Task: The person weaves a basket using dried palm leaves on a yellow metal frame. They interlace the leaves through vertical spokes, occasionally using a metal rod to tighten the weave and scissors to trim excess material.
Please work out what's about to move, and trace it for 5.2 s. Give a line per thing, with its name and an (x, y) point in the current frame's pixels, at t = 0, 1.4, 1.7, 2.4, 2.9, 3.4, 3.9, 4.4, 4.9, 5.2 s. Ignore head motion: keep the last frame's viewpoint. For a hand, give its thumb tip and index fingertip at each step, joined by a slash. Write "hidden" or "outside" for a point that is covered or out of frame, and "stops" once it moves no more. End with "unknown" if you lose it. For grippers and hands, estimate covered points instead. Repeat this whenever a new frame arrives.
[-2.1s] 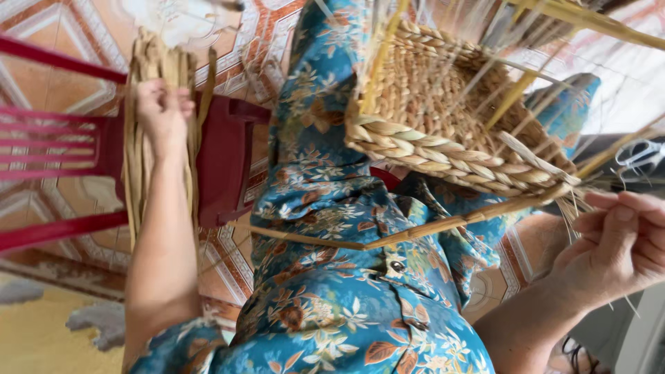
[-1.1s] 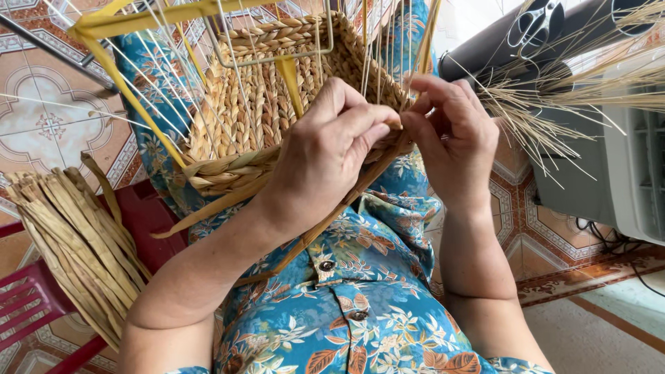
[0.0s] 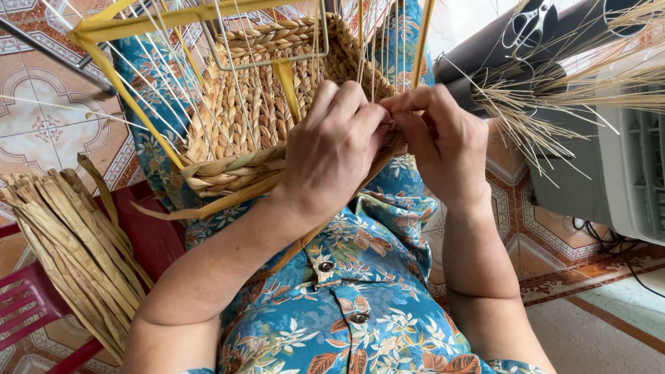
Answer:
long dried palm leaf strip: (249, 193) (286, 191) (212, 222) (187, 171) (180, 203) (255, 159) (248, 170) (204, 227) (200, 217) (219, 196)
bent brownish palm leaf strip: (317, 229) (190, 250) (196, 251) (230, 206) (155, 193) (155, 195) (147, 211) (197, 217) (179, 227) (177, 233)
left hand: (380, 127)/(373, 122) (386, 147)/(373, 140) (358, 157)/(346, 117) (338, 151)/(342, 139) (325, 160)/(319, 147) (345, 163)/(337, 152) (293, 143)/(338, 158) (325, 158)/(317, 132) (313, 156)/(295, 149) (311, 160)/(311, 148)
right hand: (400, 109)/(406, 108) (388, 120)/(390, 109) (375, 135)/(370, 122) (398, 121)/(393, 112) (361, 152)/(349, 125) (359, 131)/(360, 117) (366, 118)/(367, 111) (356, 128)/(355, 124) (353, 123)/(363, 125) (378, 120)/(374, 118)

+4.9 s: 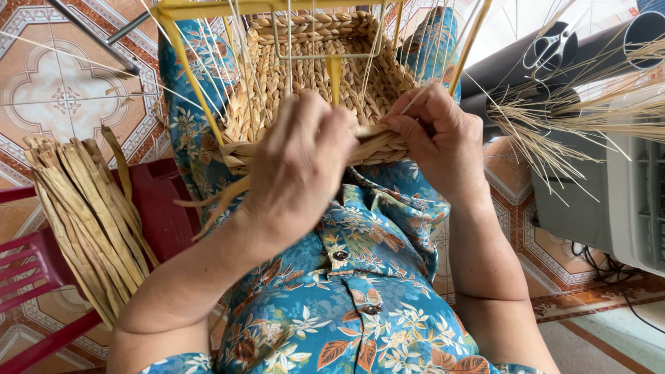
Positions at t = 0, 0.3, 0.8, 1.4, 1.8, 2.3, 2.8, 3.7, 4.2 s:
long dried palm leaf strip: (239, 189) (256, 173) (270, 48) (186, 92) (211, 154) (204, 136) (193, 139) (372, 60) (292, 99)
bent brownish palm leaf strip: (213, 199) (213, 204) (214, 212) (215, 225) (224, 222) (216, 171) (254, 47) (293, 197) (293, 197)
left hand: (352, 142)/(339, 132) (347, 147)/(350, 135) (374, 188)/(344, 151) (362, 145)/(357, 113) (355, 154)/(335, 143) (338, 134)/(341, 123) (334, 149)/(325, 132) (296, 130)/(300, 127) (239, 149)/(245, 135)
right hand: (394, 114)/(405, 115) (424, 110)/(421, 107) (377, 123)/(380, 111) (372, 117)/(371, 114) (376, 107)/(382, 107) (405, 98)/(398, 99) (362, 113)/(370, 97) (342, 122)/(347, 114) (340, 159)/(342, 105)

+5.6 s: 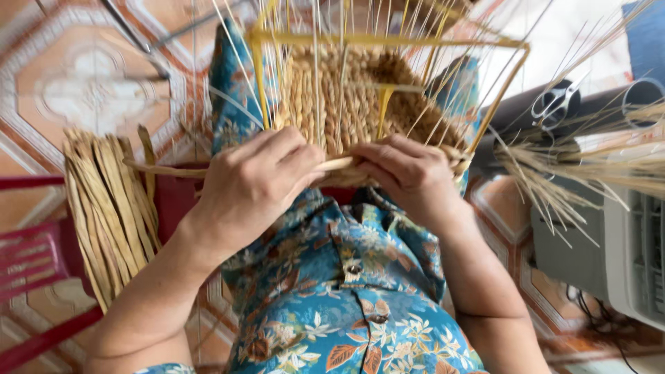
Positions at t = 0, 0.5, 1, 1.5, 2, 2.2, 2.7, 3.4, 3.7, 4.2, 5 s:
woven basket on yellow metal frame: (366, 109) (376, 102) (381, 101) (379, 103) (383, 102) (375, 105) (359, 103) (363, 107) (359, 108) (366, 106) (358, 111)
long dried palm leaf strip: (197, 172) (251, 152) (241, 138) (216, 95) (193, 170) (253, 116) (200, 161) (193, 148) (208, 132) (181, 110) (174, 156)
left hand: (328, 173)/(315, 161) (362, 144)/(363, 138) (352, 174)/(353, 139) (327, 173)/(319, 153) (322, 174)/(314, 156) (328, 179)/(314, 174) (325, 134)/(341, 122) (301, 179)/(282, 157) (299, 165)/(296, 161) (325, 138)/(329, 132) (272, 165)/(254, 160)
right hand: (361, 167)/(360, 146) (377, 151)/(381, 141) (364, 146)/(363, 143) (363, 147)/(368, 142) (344, 162)/(344, 142) (353, 149)/(356, 140) (356, 137)/(353, 130) (346, 142)/(352, 135) (348, 155)/(351, 141) (343, 139)/(344, 131) (325, 139)/(327, 136)

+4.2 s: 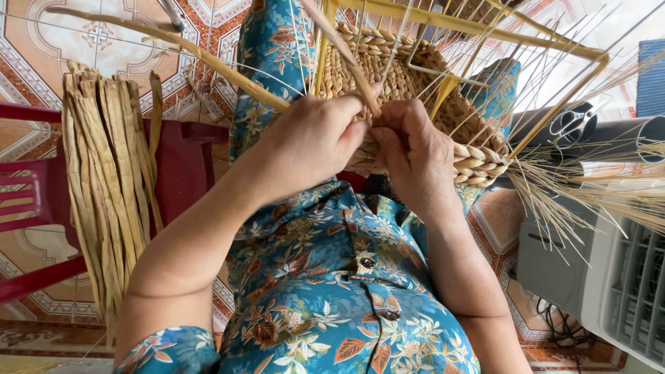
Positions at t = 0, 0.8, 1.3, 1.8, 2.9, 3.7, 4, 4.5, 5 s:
woven basket on yellow metal frame: (414, 96) (406, 101) (410, 99) (410, 101) (415, 99) (403, 99) (397, 98) (387, 100) (378, 101)
long dried palm leaf strip: (213, 64) (199, 115) (209, 125) (340, 56) (217, 119) (299, 132) (176, 151) (302, 139) (300, 146)
bent brownish palm leaf strip: hidden hidden hidden hidden hidden hidden (335, 54) (337, 31) (278, 134)
left hand: (363, 122)/(366, 117) (301, 143)/(284, 133) (310, 135)/(318, 128) (355, 116)/(361, 96) (323, 143)/(298, 96) (280, 136)/(284, 124) (310, 114)/(310, 102) (299, 93)/(307, 96) (270, 112)/(274, 111)
right hand: (381, 127)/(385, 119) (363, 124)/(368, 121) (349, 151)/(351, 121) (362, 125)/(367, 114) (350, 127)/(347, 115) (331, 142)/(331, 119) (350, 115)/(361, 97) (329, 115)/(328, 108) (338, 119)/(335, 96)

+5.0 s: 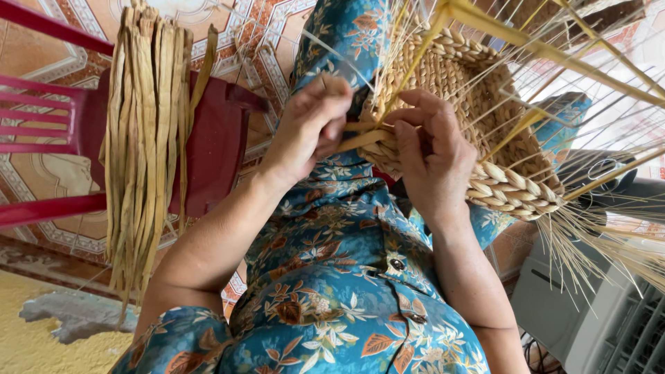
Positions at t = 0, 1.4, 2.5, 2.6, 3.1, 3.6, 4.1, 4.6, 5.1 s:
woven basket on yellow metal frame: (468, 116) (485, 113) (494, 111) (495, 111) (502, 108) (503, 116) (553, 110) (518, 68) (520, 83)
long dried palm leaf strip: (359, 140) (372, 130) (374, 139) (374, 140) (380, 139) (233, 140) hidden hidden hidden
long dried palm leaf strip: hidden (283, 139) (272, 110) (270, 104) (286, 79) (266, 78) (440, 103) (391, 120) (440, 125)
bent brownish palm leaf strip: (359, 126) (331, 58) (331, 58) (331, 58) (331, 58) (419, 104) (501, 146) (578, 186) (646, 167)
left hand: (338, 100)/(341, 99) (274, 160)/(274, 137) (391, 122)/(389, 105) (389, 124)/(391, 109) (386, 155)/(355, 126) (389, 117)/(383, 105) (354, 19)/(362, 20) (332, 5)/outside (362, 51)/outside
right hand: (406, 122)/(412, 99) (420, 198)/(442, 162) (415, 117)/(425, 102) (417, 117)/(425, 100) (418, 128)/(424, 98) (412, 131)/(419, 92) (547, 139)/(561, 127) (647, 180)/(657, 165) (558, 176)/(587, 162)

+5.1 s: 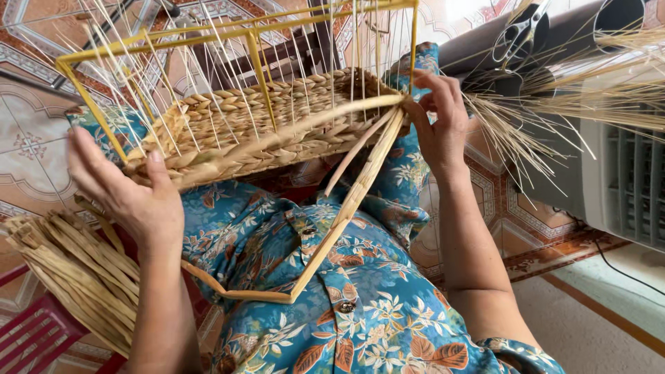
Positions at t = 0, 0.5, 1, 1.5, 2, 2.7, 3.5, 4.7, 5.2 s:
long dried palm leaf strip: (281, 135) (350, 69) (311, 96) (339, 103) (277, 148) (275, 146) (195, 213) (255, 140) (324, 42)
bent brownish palm leaf strip: (355, 149) (355, 149) (355, 149) (355, 149) (355, 149) (338, 174) (360, 156) hidden (336, 76)
left hand: (148, 159)/(94, 143) (369, 145)/(358, 118) (389, 154)/(379, 145) (402, 83)/(407, 85) (360, 118)/(350, 114) (361, 126)/(356, 123) (379, 84)/(380, 98) (340, 123)/(342, 111) (362, 102)/(352, 102)
right hand: (408, 102)/(418, 78) (399, 95)/(403, 90) (397, 92)/(402, 88) (396, 87)/(394, 90) (393, 92)/(395, 89) (401, 97)/(399, 84) (382, 95)/(382, 95) (387, 87)/(383, 84) (367, 99)/(375, 91)

